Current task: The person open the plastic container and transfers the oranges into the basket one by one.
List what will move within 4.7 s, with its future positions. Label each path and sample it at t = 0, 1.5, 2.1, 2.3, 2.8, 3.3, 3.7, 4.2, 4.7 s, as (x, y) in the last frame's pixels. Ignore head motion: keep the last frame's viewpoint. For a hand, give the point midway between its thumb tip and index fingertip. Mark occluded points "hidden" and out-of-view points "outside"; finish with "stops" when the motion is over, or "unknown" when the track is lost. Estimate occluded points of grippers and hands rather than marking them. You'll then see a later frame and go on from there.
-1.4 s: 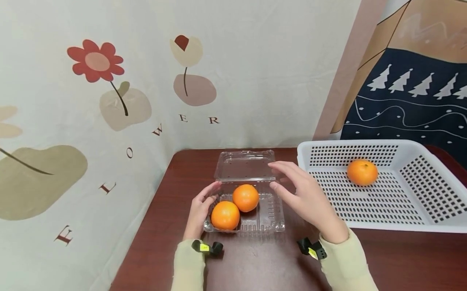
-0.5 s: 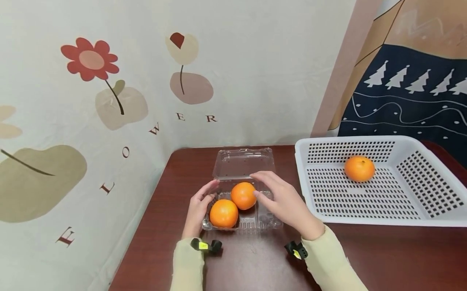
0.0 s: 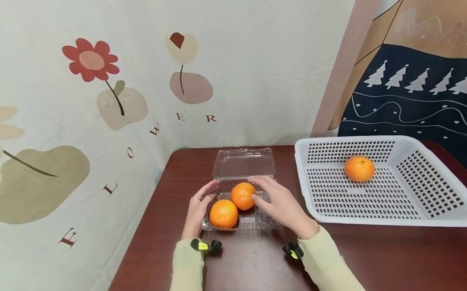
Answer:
orange: (244, 196) (244, 197) (247, 199) (247, 199) (249, 202) stops
right hand: (243, 189) (242, 194) (239, 198) (240, 198) (239, 203) stops

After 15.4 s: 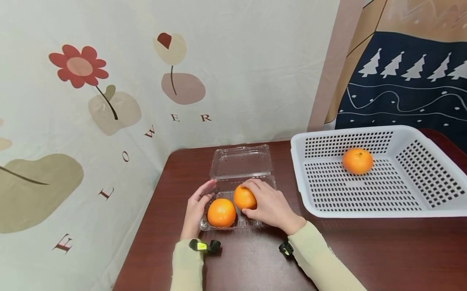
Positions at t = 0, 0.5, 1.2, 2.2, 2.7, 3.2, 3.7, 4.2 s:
right hand: (235, 200) (235, 199) (235, 197) (234, 196) (234, 193) (236, 190) stops

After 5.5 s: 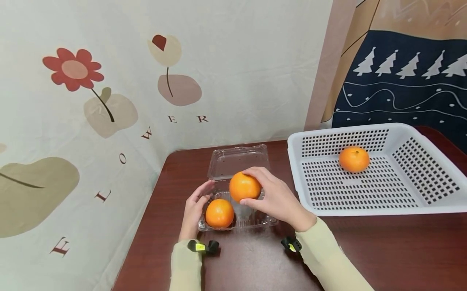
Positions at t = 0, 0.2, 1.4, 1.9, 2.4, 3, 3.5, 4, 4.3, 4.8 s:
orange: (245, 187) (245, 187) (251, 182) (255, 180) (258, 179) (263, 179) (269, 176) (296, 163) (304, 164) (302, 169)
right hand: (235, 189) (235, 189) (242, 183) (245, 182) (248, 181) (254, 181) (260, 177) (286, 165) (294, 164) (293, 168)

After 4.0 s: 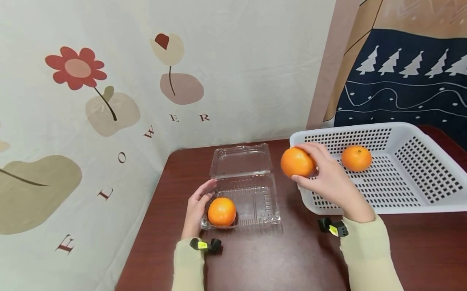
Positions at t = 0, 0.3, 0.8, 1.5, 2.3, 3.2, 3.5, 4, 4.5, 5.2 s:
orange: (298, 162) (307, 163) (305, 168) (310, 166) (316, 157) (314, 155) stops
right hand: (288, 163) (296, 163) (295, 167) (300, 164) (302, 158) (300, 157) (300, 156) (302, 153) stops

